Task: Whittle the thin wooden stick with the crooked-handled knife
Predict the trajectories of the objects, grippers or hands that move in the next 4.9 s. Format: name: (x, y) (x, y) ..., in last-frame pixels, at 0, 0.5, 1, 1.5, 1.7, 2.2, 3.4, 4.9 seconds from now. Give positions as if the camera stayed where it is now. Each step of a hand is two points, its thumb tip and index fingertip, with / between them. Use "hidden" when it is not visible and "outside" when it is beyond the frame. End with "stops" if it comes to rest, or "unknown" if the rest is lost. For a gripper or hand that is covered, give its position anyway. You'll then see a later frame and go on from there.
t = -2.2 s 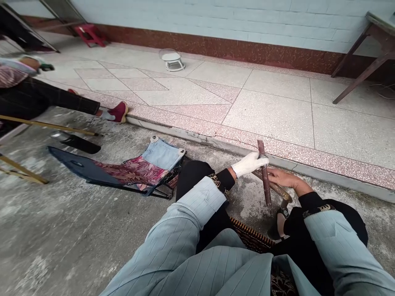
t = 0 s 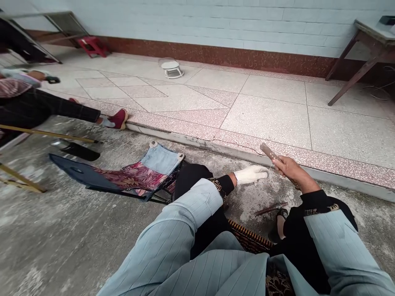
crooked-handled knife: (278, 163) (278, 182) (278, 176) (295, 163) (290, 185) (294, 167) (279, 160) (281, 155)
left hand: (269, 177)/(270, 180) (263, 176)/(262, 176) (273, 161)/(273, 160) (277, 176)/(277, 178) (274, 175)/(273, 176) (277, 174)/(275, 178) (260, 166)/(257, 169) (267, 173)/(265, 177)
right hand: (271, 160)/(276, 167) (271, 183)/(281, 182) (269, 176)/(277, 183) (290, 160)/(291, 164) (284, 190)/(286, 190) (288, 164)/(292, 172) (273, 161)/(275, 163) (277, 156)/(279, 159)

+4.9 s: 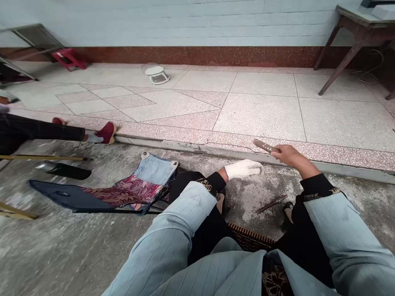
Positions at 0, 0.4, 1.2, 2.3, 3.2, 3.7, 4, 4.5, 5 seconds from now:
crooked-handled knife: (275, 151) (270, 178) (273, 182) (269, 186) (272, 184) (284, 152) (277, 161) (274, 163) (277, 168)
left hand: (262, 172)/(262, 176) (259, 167)/(259, 170) (254, 167)/(255, 168) (259, 170)/(259, 171) (261, 174)/(261, 176) (266, 172)/(264, 178) (265, 181)/(263, 186) (262, 168)/(259, 173) (265, 180)/(262, 184)
right hand: (271, 154)/(274, 156) (270, 182)/(267, 182) (272, 188)/(269, 190) (267, 193)/(271, 195) (270, 188)/(273, 191) (277, 147)/(280, 153) (270, 163)/(277, 166) (267, 165)/(272, 171) (270, 170)/(275, 172)

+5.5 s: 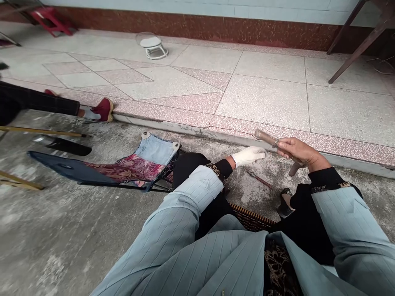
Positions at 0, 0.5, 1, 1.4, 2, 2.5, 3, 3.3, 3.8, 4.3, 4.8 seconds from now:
crooked-handled knife: (280, 146) (281, 159) (283, 145) (284, 151) (292, 139) (286, 157) (281, 149) (288, 142) (276, 167) (286, 144) (278, 173)
left hand: (268, 156)/(266, 161) (266, 163)/(263, 165) (269, 158)/(267, 162) (269, 166)/(266, 170) (271, 162)/(268, 168) (269, 159)/(265, 163) (272, 160)/(268, 166) (271, 165)/(268, 170) (264, 152)/(263, 155) (273, 166)/(268, 169) (272, 165)/(265, 167)
right hand: (275, 145)/(280, 153) (274, 160)/(276, 161) (279, 146)/(281, 152) (277, 152)/(281, 154) (287, 139)/(290, 146) (279, 160)/(283, 161) (276, 151)/(283, 157) (284, 143)/(287, 147) (277, 172)/(277, 173) (280, 144)/(284, 149) (280, 177)/(284, 178)

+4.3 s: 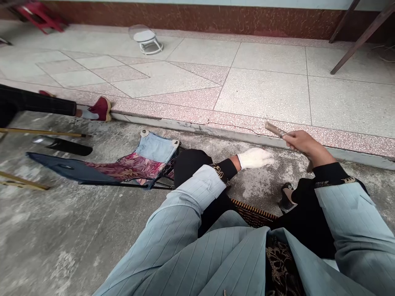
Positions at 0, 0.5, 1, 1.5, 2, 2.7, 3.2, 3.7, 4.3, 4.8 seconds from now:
crooked-handled knife: (286, 138) (278, 168) (289, 139) (282, 157) (288, 146) (289, 134) (282, 161) (290, 138) (277, 166) (289, 137)
left hand: (274, 161)/(269, 164) (273, 160)/(266, 163) (275, 159)/(268, 162) (273, 150)/(267, 159) (273, 158)/(267, 159) (277, 155)/(272, 164) (272, 148)/(266, 155) (274, 157)/(270, 163) (272, 150)/(267, 156) (276, 160)/(269, 163)
right hand: (281, 138)/(285, 143) (281, 172)/(285, 173) (282, 138)/(286, 142) (283, 161)/(284, 163) (281, 148)/(286, 150) (284, 132)/(286, 138) (280, 166)/(285, 167) (284, 140)/(291, 145) (279, 170)/(281, 171) (282, 137)/(286, 141)

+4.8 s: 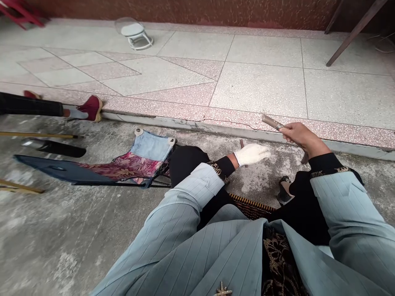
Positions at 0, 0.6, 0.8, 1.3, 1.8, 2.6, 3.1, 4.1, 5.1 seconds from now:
crooked-handled knife: (285, 131) (275, 149) (291, 122) (276, 156) (285, 130) (290, 125) (280, 139) (290, 125) (295, 123)
left hand: (271, 154)/(265, 158) (270, 144)/(265, 153) (271, 150)/(267, 157) (266, 142)/(261, 150) (271, 152)/(265, 156) (270, 145)/(267, 146) (269, 141)/(268, 148) (271, 149)/(268, 154) (279, 157)/(275, 164)
right hand: (277, 131)/(282, 135) (275, 153)/(277, 155) (284, 123)/(286, 129) (274, 162)/(279, 162) (279, 130)/(280, 133) (283, 124)/(285, 128) (282, 146)/(277, 147) (283, 128)/(285, 131) (289, 121)/(290, 126)

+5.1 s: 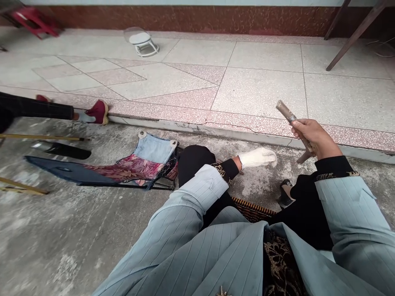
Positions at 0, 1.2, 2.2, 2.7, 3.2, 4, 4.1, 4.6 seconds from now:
crooked-handled knife: (296, 126) (281, 160) (280, 162) (284, 135) (285, 161) (286, 161) (289, 143) (294, 148)
left hand: (280, 159)/(276, 166) (270, 152)/(266, 157) (269, 148)/(266, 153) (272, 152)/(267, 158) (270, 148)/(266, 153) (268, 143)/(266, 148) (268, 143)/(266, 148) (273, 157)/(270, 160)
right hand: (289, 124)/(291, 129) (283, 163)/(285, 164) (283, 168)/(281, 169) (277, 137)/(279, 139) (290, 166)/(283, 166) (293, 163)/(281, 161) (291, 150)/(279, 147) (286, 151)/(287, 151)

